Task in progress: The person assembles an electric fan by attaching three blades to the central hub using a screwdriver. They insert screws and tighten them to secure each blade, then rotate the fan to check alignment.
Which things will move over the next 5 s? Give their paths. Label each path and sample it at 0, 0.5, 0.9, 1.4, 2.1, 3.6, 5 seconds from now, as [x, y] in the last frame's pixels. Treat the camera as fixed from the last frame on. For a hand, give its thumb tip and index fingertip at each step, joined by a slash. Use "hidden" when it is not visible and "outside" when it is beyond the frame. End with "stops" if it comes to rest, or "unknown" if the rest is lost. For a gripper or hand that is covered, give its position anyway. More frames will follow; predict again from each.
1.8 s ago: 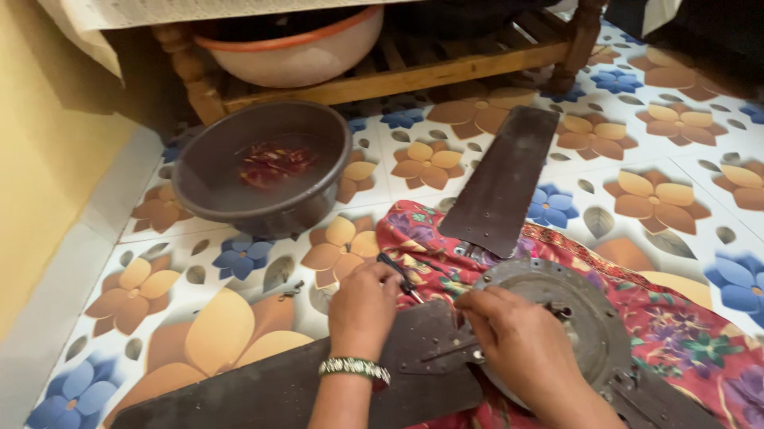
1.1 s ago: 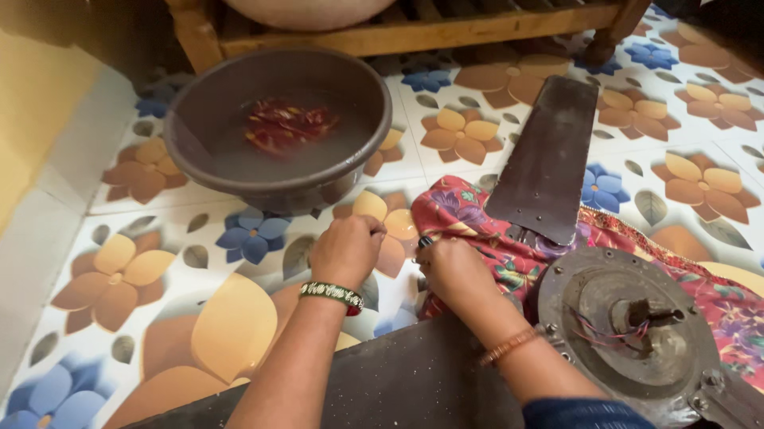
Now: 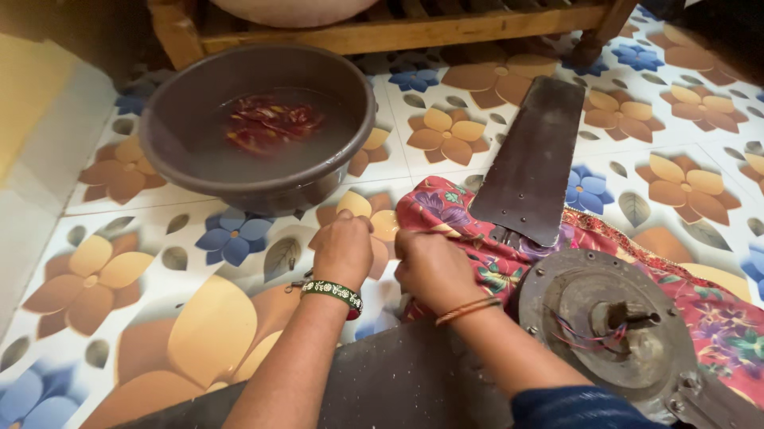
left hand: [358, 235]/[367, 231] [506, 303]/[515, 293] [565, 374]/[567, 357] [524, 339]/[532, 334] [554, 383]/[550, 362] [525, 390]/[519, 342] [550, 389]/[538, 384]
right hand: [408, 262]/[403, 256] [558, 357]/[545, 341] [581, 379]/[571, 365] [556, 375]/[547, 363] [582, 372]/[574, 353] [556, 382]/[555, 370] [584, 389]/[576, 368]

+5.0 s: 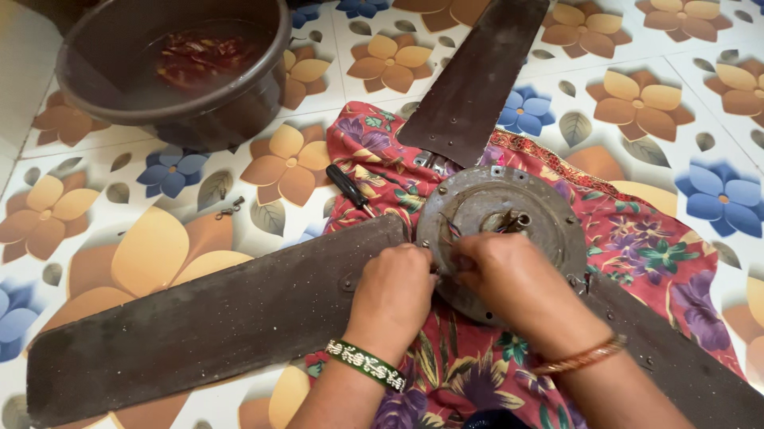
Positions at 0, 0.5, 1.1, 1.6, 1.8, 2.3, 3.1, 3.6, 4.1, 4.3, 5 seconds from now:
left hand: [434, 277]/[424, 273] [431, 271]/[439, 267] [437, 269]/[423, 246] [430, 266]/[425, 262] [437, 274]/[418, 264] [441, 269]/[426, 261] [440, 271]/[423, 259] [439, 269]/[428, 259] [437, 266]/[434, 257] [442, 275]/[426, 260] [441, 246]/[418, 240]
right hand: [462, 274]/[458, 257] [471, 279]/[455, 255] [455, 279]/[440, 259] [469, 279]/[439, 260] [469, 277]/[440, 259] [468, 277]/[441, 256] [467, 276]/[439, 253] [469, 275]/[440, 251] [467, 274]/[443, 251] [468, 274]/[440, 250] [474, 218]/[469, 202]

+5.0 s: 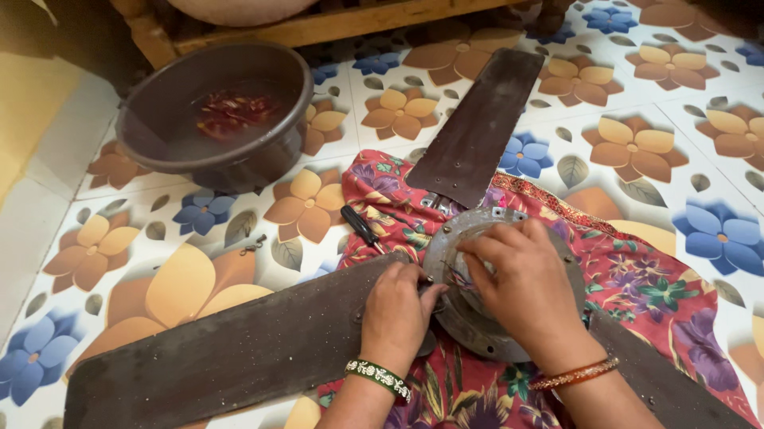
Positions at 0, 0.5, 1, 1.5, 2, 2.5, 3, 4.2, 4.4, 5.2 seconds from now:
black-handled screwdriver: [361, 228] [361, 228] [361, 228] [361, 228] [361, 228] [361, 228] [361, 228] [370, 187] [420, 221] [441, 237]
left hand: [441, 286]/[421, 279] [430, 275]/[426, 267] [428, 271]/[430, 265] [434, 296]/[441, 293] [438, 305]/[433, 294] [297, 243]/[297, 230] [294, 222]/[296, 220] [313, 235]/[313, 218] [344, 251]/[339, 208] [430, 255]/[436, 208]
right hand: [469, 260]/[464, 245] [464, 283]/[458, 266] [464, 284]/[458, 269] [468, 288]/[461, 270] [464, 287]/[454, 266] [454, 267]/[454, 255] [355, 249]/[360, 236] [354, 204]/[372, 183] [411, 243]/[425, 218] [445, 264]/[454, 228]

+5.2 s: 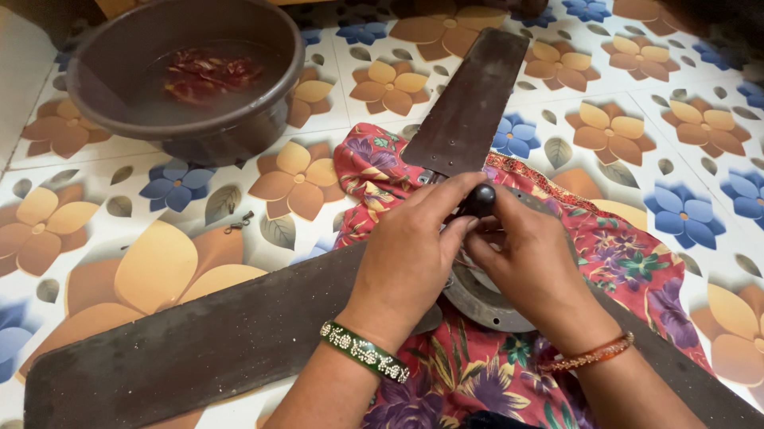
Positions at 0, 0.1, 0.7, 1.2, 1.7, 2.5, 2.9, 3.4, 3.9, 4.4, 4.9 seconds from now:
black-handled screwdriver: [473, 205] [472, 204] [474, 204] [476, 209] [469, 211] [476, 207] [476, 211] [471, 207] [478, 214] [481, 214] [479, 223]
left hand: [470, 221]/[479, 174] [470, 220]/[480, 169] [467, 218]/[486, 169] [477, 223]/[488, 178] [489, 217]/[487, 180] [475, 212]/[485, 188] [494, 215]/[492, 191] [482, 208]/[483, 186] [501, 222]/[493, 187] [481, 212]/[492, 195] [483, 224]/[495, 205]
right hand: [469, 234]/[478, 198] [468, 232]/[478, 199] [465, 232]/[480, 205] [465, 230]/[478, 204] [476, 229]/[474, 202] [460, 227]/[460, 197] [464, 226]/[467, 195] [463, 226]/[468, 205] [469, 225]/[467, 194] [465, 226]/[472, 202] [465, 232]/[471, 211]

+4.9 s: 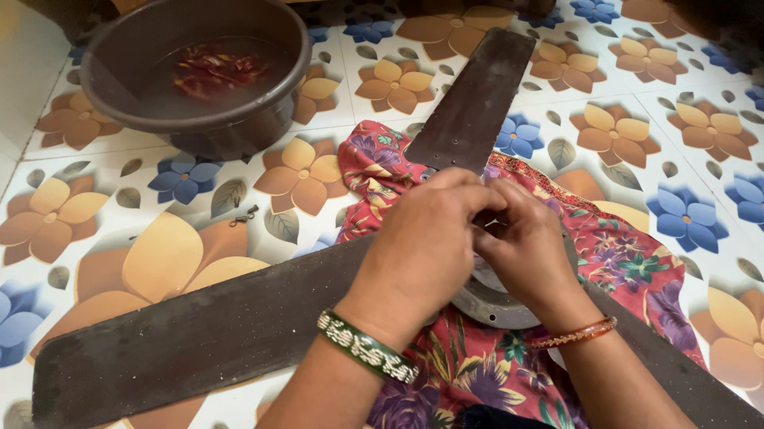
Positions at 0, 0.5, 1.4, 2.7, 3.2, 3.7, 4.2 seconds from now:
black-handled screwdriver: [482, 217] [475, 203] [463, 180] [425, 221] hidden hidden hidden
left hand: [486, 216]/[499, 198] [482, 213]/[476, 201] [480, 162]/[481, 169] [421, 153]/[421, 185] [397, 145]/[423, 178] [401, 147]/[430, 192] [419, 158]/[439, 203]
right hand: [469, 226]/[476, 206] [461, 230]/[459, 197] [463, 274]/[466, 238] stops

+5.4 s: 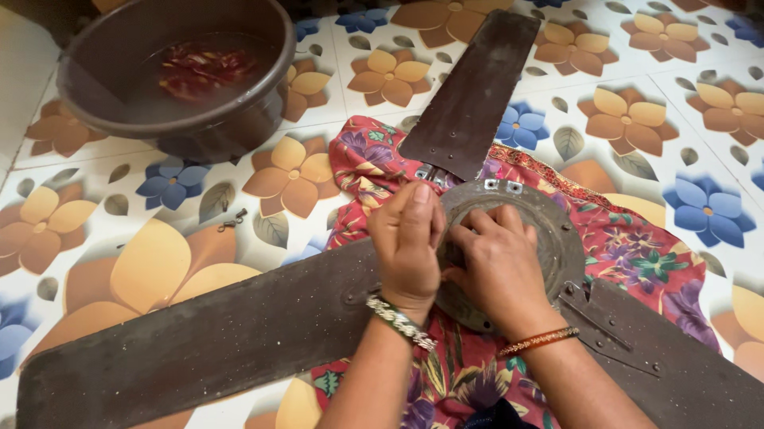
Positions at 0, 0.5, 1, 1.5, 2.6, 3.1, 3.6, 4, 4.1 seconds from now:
black-handled screwdriver: hidden [399, 208] [401, 211] [406, 210] hidden hidden hidden [454, 235] hidden
left hand: [416, 184]/[427, 223] [359, 160]/[401, 183] [361, 157]/[401, 214] [354, 156]/[405, 188] [471, 173]/[484, 182] [476, 241]/[480, 195] [459, 253]/[462, 239] [469, 255]/[442, 228] [463, 246]/[446, 226]
right hand: [451, 279]/[452, 240] [449, 280]/[452, 241] [450, 278]/[454, 241] [449, 239]/[445, 212] [444, 263]/[447, 250] [448, 263]/[451, 248] [443, 265]/[445, 240] [447, 259]/[451, 227] [443, 262]/[437, 218]

